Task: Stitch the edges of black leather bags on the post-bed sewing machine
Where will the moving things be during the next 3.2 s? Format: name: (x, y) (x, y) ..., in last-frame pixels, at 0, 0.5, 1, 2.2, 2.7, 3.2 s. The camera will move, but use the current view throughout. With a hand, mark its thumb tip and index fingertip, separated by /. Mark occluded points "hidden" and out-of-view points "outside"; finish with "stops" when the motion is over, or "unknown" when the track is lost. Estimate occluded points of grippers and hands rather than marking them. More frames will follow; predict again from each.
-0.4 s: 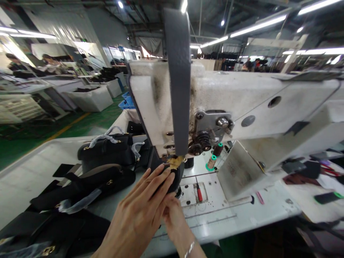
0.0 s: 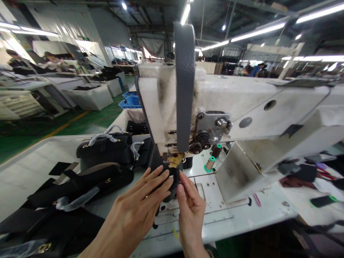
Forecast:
black leather bag: (164, 178) (162, 178) (163, 177) (163, 182) (162, 185) (160, 185)
left hand: (162, 196)/(173, 184) (159, 191)/(175, 180) (161, 188)/(175, 175) (165, 180)/(174, 172) (164, 180)/(175, 173) (152, 187)/(148, 163)
right hand: (180, 187)/(181, 175) (176, 188)/(179, 175) (176, 184)/(179, 174) (177, 178)/(180, 168) (177, 180)/(180, 168) (180, 194)/(179, 191)

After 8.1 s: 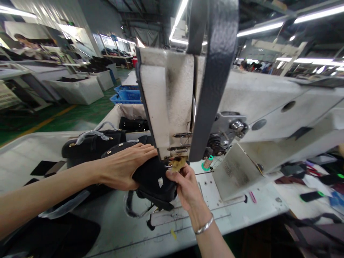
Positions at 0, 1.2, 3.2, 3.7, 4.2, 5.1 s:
black leather bag: (145, 176) (126, 180) (116, 182) (117, 180) (121, 182) (124, 192)
left hand: (138, 178)/(162, 160) (145, 189)/(164, 168) (65, 166)/(86, 157) unknown
right hand: (168, 173)/(171, 160) (170, 182)/(179, 168) (176, 181)/(180, 168) (176, 179)/(181, 165) (176, 175)/(181, 162) (173, 182)/(182, 167)

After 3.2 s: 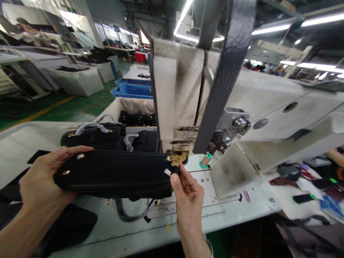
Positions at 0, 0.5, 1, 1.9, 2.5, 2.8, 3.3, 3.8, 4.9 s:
black leather bag: (116, 173) (118, 171) (121, 173) (124, 183) (120, 180) (122, 178) (123, 177) (117, 184) (150, 205)

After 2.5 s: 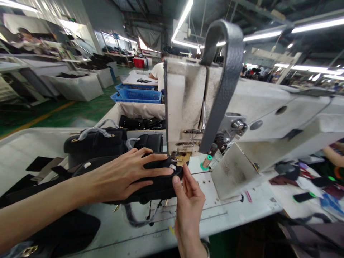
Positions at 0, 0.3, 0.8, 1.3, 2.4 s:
black leather bag: (129, 181) (131, 178) (132, 178) (126, 184) (157, 203)
left hand: (150, 177)/(170, 172) (151, 176)/(171, 171) (152, 174)/(173, 169) (154, 175)/(175, 168) (163, 193)/(176, 166)
right hand: (176, 179)/(185, 166) (176, 178)/(185, 166) (177, 175)/(184, 163) (178, 173)/(183, 162) (184, 175)/(183, 166)

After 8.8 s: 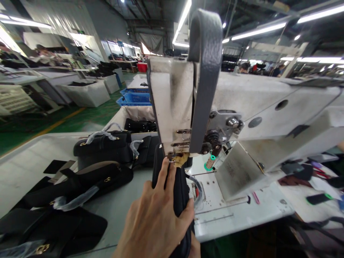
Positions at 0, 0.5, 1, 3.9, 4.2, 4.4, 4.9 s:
black leather bag: (175, 201) (174, 200) (173, 195) (160, 214) (155, 219) (154, 220) (149, 226)
pink thread snips: (255, 198) (255, 198) (255, 198) (257, 198) (251, 209) (246, 217) (192, 171)
left hand: (184, 192)/(175, 166) (182, 187)/(178, 165) (183, 179)/(175, 167) (160, 169)/(156, 151) (148, 203)/(149, 181) (143, 216)/(147, 193) (146, 250)/(155, 227)
right hand: (188, 224)/(170, 215) (185, 221)/(172, 209) (185, 215)/(179, 203) (260, 185)/(261, 184) unknown

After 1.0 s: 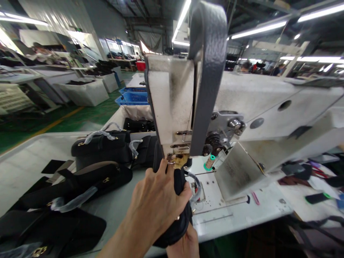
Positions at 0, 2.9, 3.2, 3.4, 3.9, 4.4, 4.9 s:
black leather bag: (173, 197) (160, 217) (155, 223) (154, 223) (149, 230) (146, 228) (150, 205)
pink thread snips: (255, 199) (257, 199) (251, 210) (247, 218) (192, 172) (189, 178) (197, 183)
left hand: (183, 180)/(175, 168) (159, 170)/(156, 152) (147, 206)/(148, 183) (142, 219)/(146, 195) (146, 255)/(155, 232) (168, 209)/(175, 203) (168, 215)/(178, 216)
right hand: (185, 217)/(179, 205) (261, 186)/(262, 185) unknown

